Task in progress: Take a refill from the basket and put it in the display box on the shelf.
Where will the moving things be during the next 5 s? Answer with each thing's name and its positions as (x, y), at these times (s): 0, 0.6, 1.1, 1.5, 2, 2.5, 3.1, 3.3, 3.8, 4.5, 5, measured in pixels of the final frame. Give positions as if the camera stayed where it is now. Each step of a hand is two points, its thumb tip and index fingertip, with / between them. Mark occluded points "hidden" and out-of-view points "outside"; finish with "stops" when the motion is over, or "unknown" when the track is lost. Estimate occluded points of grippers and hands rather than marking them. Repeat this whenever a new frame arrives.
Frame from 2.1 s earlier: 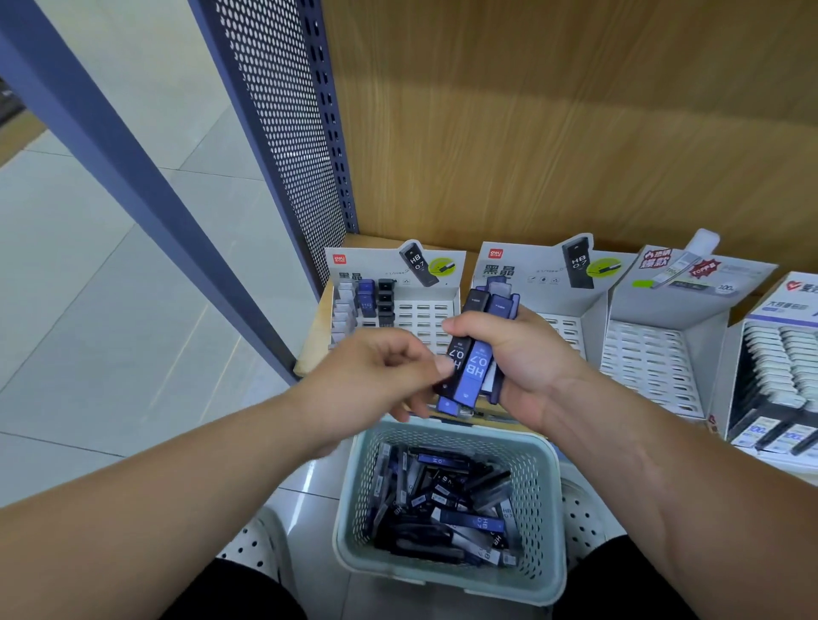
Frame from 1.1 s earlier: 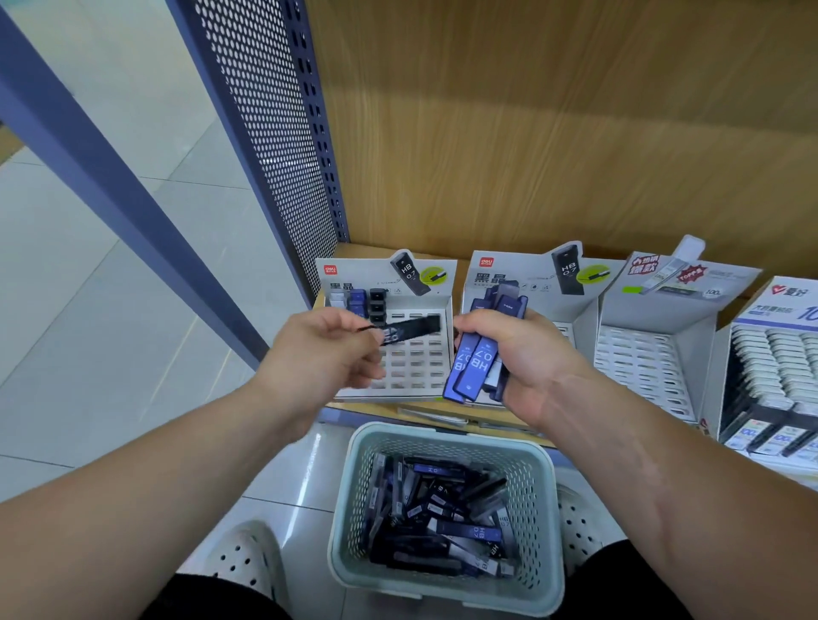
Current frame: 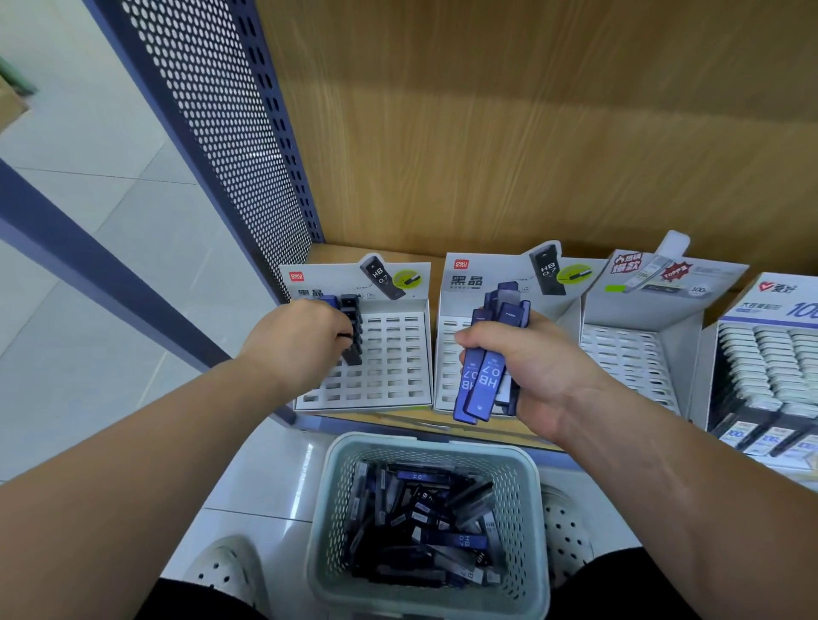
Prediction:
bunch of refill cases: (496, 348) (492, 347) (478, 345) (459, 356) (455, 356) (474, 348) (484, 344) (485, 340) (468, 347) (443, 336) (449, 330)
blue refill case: (470, 373) (466, 370) (445, 361) (368, 330) (300, 356) (316, 327) (330, 327) (329, 320) (329, 320) (329, 320) hidden
blue refill case: (492, 368) (488, 367) (468, 366) (446, 373) (441, 380) (464, 370) (474, 367) (474, 359) (446, 357) (411, 318) (362, 283)
white translucent refill case: hidden hidden hidden hidden hidden hidden hidden hidden hidden (443, 357) (446, 340)
left hand: (340, 329)/(334, 346) (348, 337)/(336, 342) (430, 406)/(424, 406) (352, 370)/(350, 370) (282, 345)/(288, 341) (308, 315)/(313, 311) (319, 321)/(323, 323) (359, 299)/(354, 304) (428, 389)/(416, 401) (388, 343)/(386, 358) (341, 313)/(340, 320)
right hand: (450, 336)/(463, 320) (447, 334)/(460, 320) (429, 324)/(440, 318) (405, 338)/(421, 325) (401, 348)/(424, 330) (422, 339)/(444, 322) (433, 332)/(453, 315) (435, 324)/(457, 309) (402, 308)/(431, 317) (391, 325)/(393, 305) (393, 328)/(400, 305)

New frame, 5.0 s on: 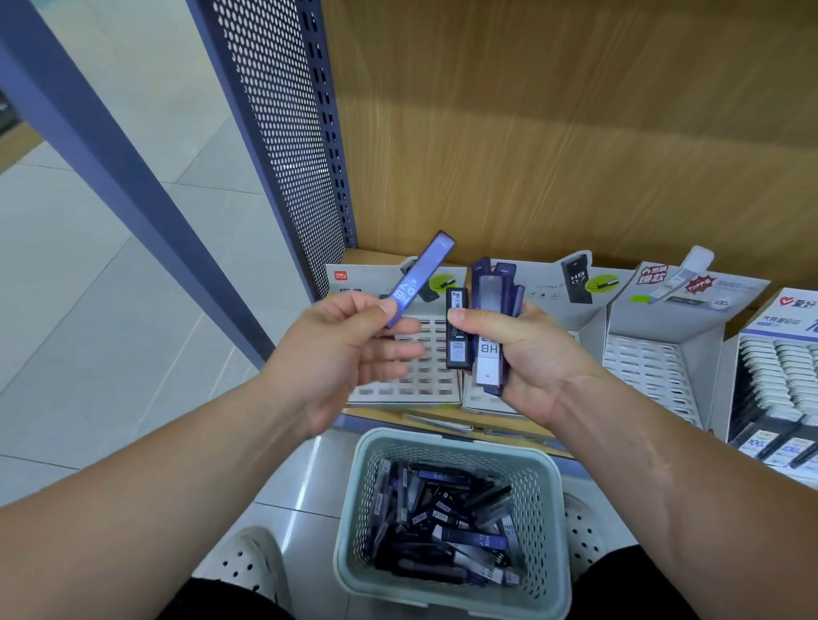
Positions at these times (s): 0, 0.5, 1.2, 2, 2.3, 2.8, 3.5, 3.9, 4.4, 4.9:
bunch of refill cases: (492, 326) (500, 333) (512, 331) (525, 334) (556, 369) (620, 414) (652, 387) (647, 389) (638, 386) (626, 359)
blue refill case: (418, 279) (357, 328) (368, 329) (376, 335) (380, 337) hidden hidden hidden hidden hidden
black refill case: (458, 327) (468, 336) (482, 337) (490, 331) (527, 371) (561, 425) (489, 315) (487, 318) (483, 322) (536, 328)
white translucent refill case: (489, 335) (495, 338) (510, 337) (519, 338) (550, 375) (614, 419) (644, 392) (640, 393) (632, 392) (607, 365)
left hand: (396, 306)/(393, 312) (346, 316)/(354, 306) (358, 318)/(366, 318) (478, 370)/(478, 328) (528, 417)/(523, 377) (552, 420)/(550, 421) (481, 307)/(482, 305) (482, 309)/(483, 310) (461, 322)/(475, 317) (578, 362)/(572, 400)
right hand: (444, 321)/(444, 303) (452, 326)/(463, 309) (467, 329)/(473, 309) (478, 318)/(482, 307) (508, 357)/(501, 345) (574, 392)/(571, 389) (611, 358)/(605, 358) (603, 362)/(602, 362) (594, 363)/(592, 362) (574, 319)/(585, 320)

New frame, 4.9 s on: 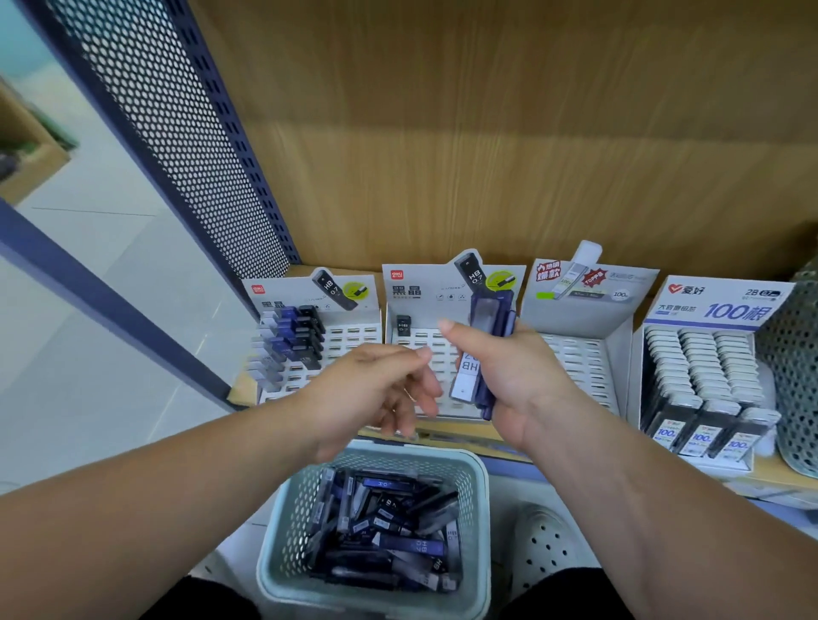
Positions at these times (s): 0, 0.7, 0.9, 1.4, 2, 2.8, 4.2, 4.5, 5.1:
bunch of refill cases: (488, 350) (331, 351) (349, 340) (367, 343) (366, 345) (375, 344) (319, 373) (351, 354) (360, 348)
white translucent refill case: (472, 357) (279, 353) (286, 342) (239, 381) (237, 384) (246, 387) hidden (247, 387) (247, 387)
blue refill case: hidden hidden hidden hidden hidden hidden (302, 356) (289, 317) (297, 371)
left hand: (433, 354)/(435, 392) (283, 406)/(286, 395) (279, 384)/(280, 379) (222, 375)/(230, 375) (223, 374)/(245, 375) (245, 384)/(255, 380) (297, 334)/(299, 335) (256, 309)/(244, 308) (287, 393)/(311, 329)
right hand: (435, 315)/(454, 315) (262, 324)/(293, 321) (290, 306)/(318, 310) (321, 327)/(345, 321) (321, 330)/(342, 323) (329, 328)/(349, 324) (269, 375)/(288, 371) (306, 340)/(317, 338) (313, 343)/(326, 326)

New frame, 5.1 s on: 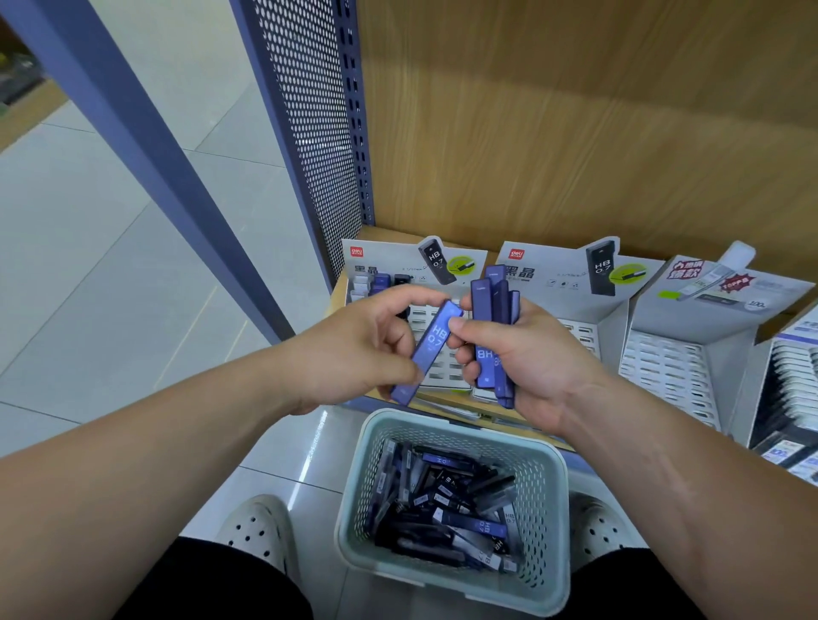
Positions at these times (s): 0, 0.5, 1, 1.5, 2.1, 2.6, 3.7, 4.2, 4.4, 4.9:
bunch of refill cases: (496, 335) (513, 341) (540, 335) (539, 336) (510, 348) (504, 345) (518, 341) (519, 344) stops
blue refill case: (427, 352) (374, 323) (380, 313) (377, 326) hidden hidden hidden hidden hidden hidden
blue refill case: (483, 335) (501, 338) (527, 335) (526, 335) (498, 351) (474, 344) (414, 341) (368, 332) (371, 335) (378, 336)
blue refill case: hidden hidden hidden hidden hidden (493, 329) (513, 331) stops
left hand: (418, 375)/(450, 309) (372, 292)/(361, 286) (370, 309)/(375, 305) (365, 311)/(373, 314) (458, 298)/(458, 306) (455, 309)/(443, 308) (400, 318)/(396, 307) (361, 313)/(368, 308) (362, 313)/(368, 309) (370, 320)/(375, 318)
right hand: (448, 324)/(453, 305) (467, 320)/(471, 312) (492, 312)/(495, 304) (491, 315)/(494, 304) (460, 342)/(464, 328) (455, 325)/(449, 325) (466, 328)/(487, 316) (467, 331)/(486, 320) (472, 330)/(491, 319) (475, 332)/(491, 320)

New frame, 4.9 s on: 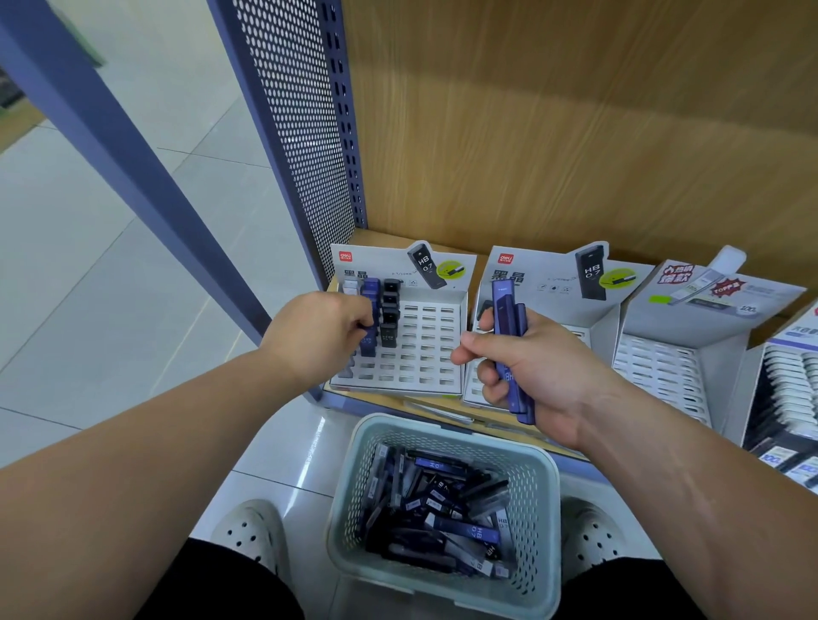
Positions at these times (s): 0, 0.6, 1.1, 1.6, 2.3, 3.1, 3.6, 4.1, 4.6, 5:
bunch of refill cases: (511, 350) (481, 377) (514, 344) (497, 358) (507, 356) (505, 361) (500, 363) (517, 342) hidden hidden
blue refill case: (505, 336) (465, 357) (435, 308) (410, 362) (360, 346) (365, 352) hidden hidden hidden hidden
blue refill case: hidden hidden hidden hidden hidden (501, 363) (483, 351) (463, 316) (363, 347) (360, 362)
blue refill case: hidden hidden hidden hidden hidden hidden (512, 377) (516, 343) (504, 365) (510, 365)
left hand: (358, 326)/(364, 323) (434, 301)/(442, 297) (390, 299)/(383, 295) (428, 354)/(440, 317) (353, 342)/(360, 341) (359, 342)/(365, 340) (439, 327)/(420, 356) (422, 364)/(426, 347) (342, 334)/(348, 325) (348, 353)/(356, 353)
right hand: (462, 338)/(478, 327) (428, 374)/(424, 361) (465, 314)/(461, 311) (446, 335)/(446, 337) (462, 325)/(459, 327) (467, 306)/(455, 336) (469, 289)/(450, 336) (461, 281)/(477, 303) (463, 291)/(454, 321) (473, 297)/(461, 325)

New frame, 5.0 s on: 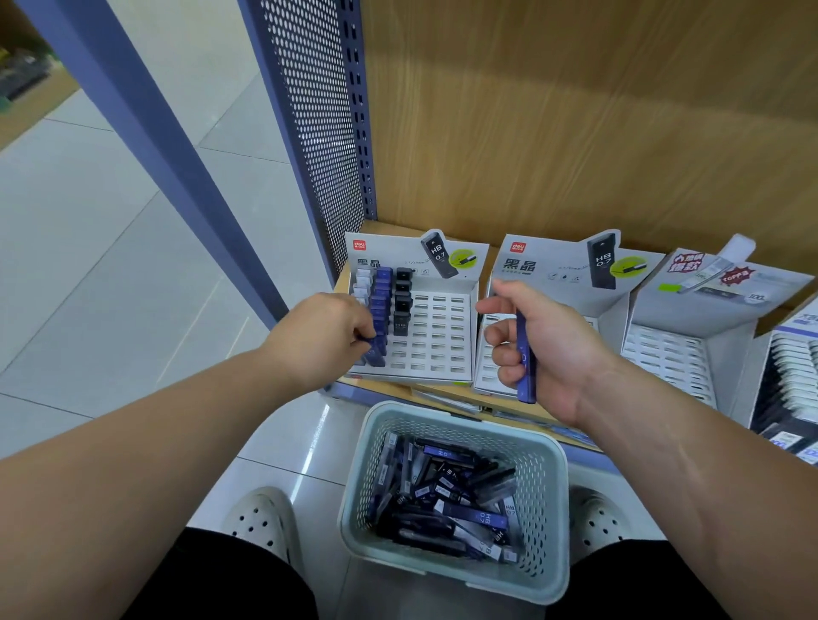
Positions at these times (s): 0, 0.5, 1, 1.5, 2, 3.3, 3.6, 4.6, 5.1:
blue refill case: (525, 349) (502, 350) (478, 378) (439, 301) (436, 270) (423, 284) stops
left hand: (362, 339)/(371, 340) (386, 330)/(390, 332) (443, 340)/(448, 328) (388, 296)/(387, 290) (378, 327)/(364, 274) (378, 328)/(364, 271) (371, 328)/(355, 273) (334, 497)/(338, 477) (349, 502)/(353, 499)
right hand: (488, 283)/(475, 311) (475, 306)/(466, 320) (448, 407)/(415, 381) (472, 301)/(467, 296) (453, 263)/(449, 259) (449, 283)/(427, 264) (461, 326)/(457, 319) (473, 500)/(485, 459) (460, 493)/(476, 479)

